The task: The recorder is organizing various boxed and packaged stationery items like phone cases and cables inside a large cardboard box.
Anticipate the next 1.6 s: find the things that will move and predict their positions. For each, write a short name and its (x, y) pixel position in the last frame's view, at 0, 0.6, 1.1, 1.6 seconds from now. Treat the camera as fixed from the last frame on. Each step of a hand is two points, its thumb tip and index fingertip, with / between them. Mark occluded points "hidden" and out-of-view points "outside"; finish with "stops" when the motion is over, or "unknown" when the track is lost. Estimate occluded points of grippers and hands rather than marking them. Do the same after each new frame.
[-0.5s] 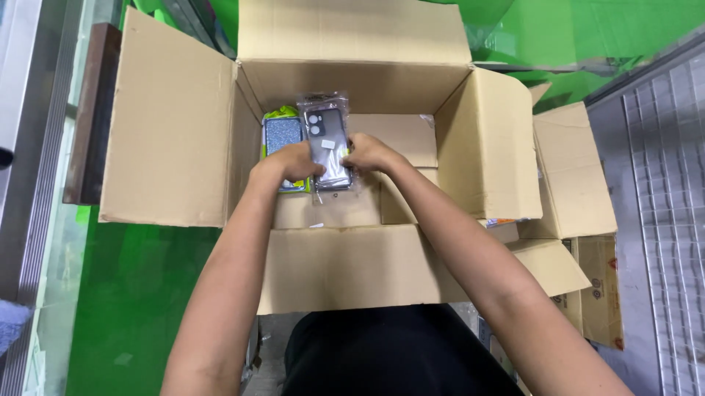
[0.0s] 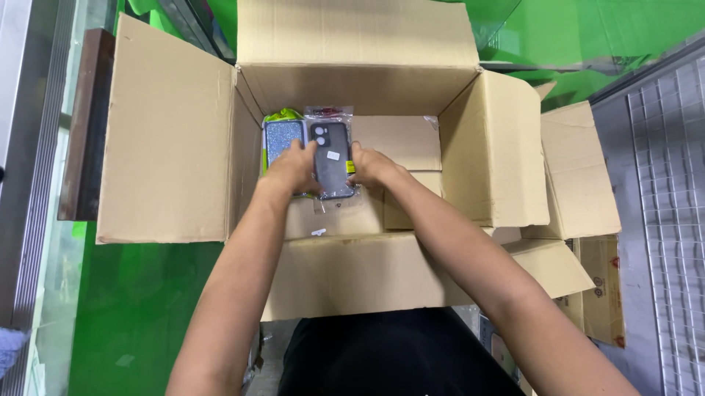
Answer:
dark phone case in clear plastic wrap: (332, 157) (331, 156) (335, 153) (343, 139)
left hand: (320, 192)/(315, 146) (322, 198)/(326, 148) (321, 203)/(328, 143) (331, 188)/(315, 130)
right hand: (347, 183)/(357, 152) (346, 187)/(355, 160) (347, 184)/(358, 149) (357, 145)/(365, 145)

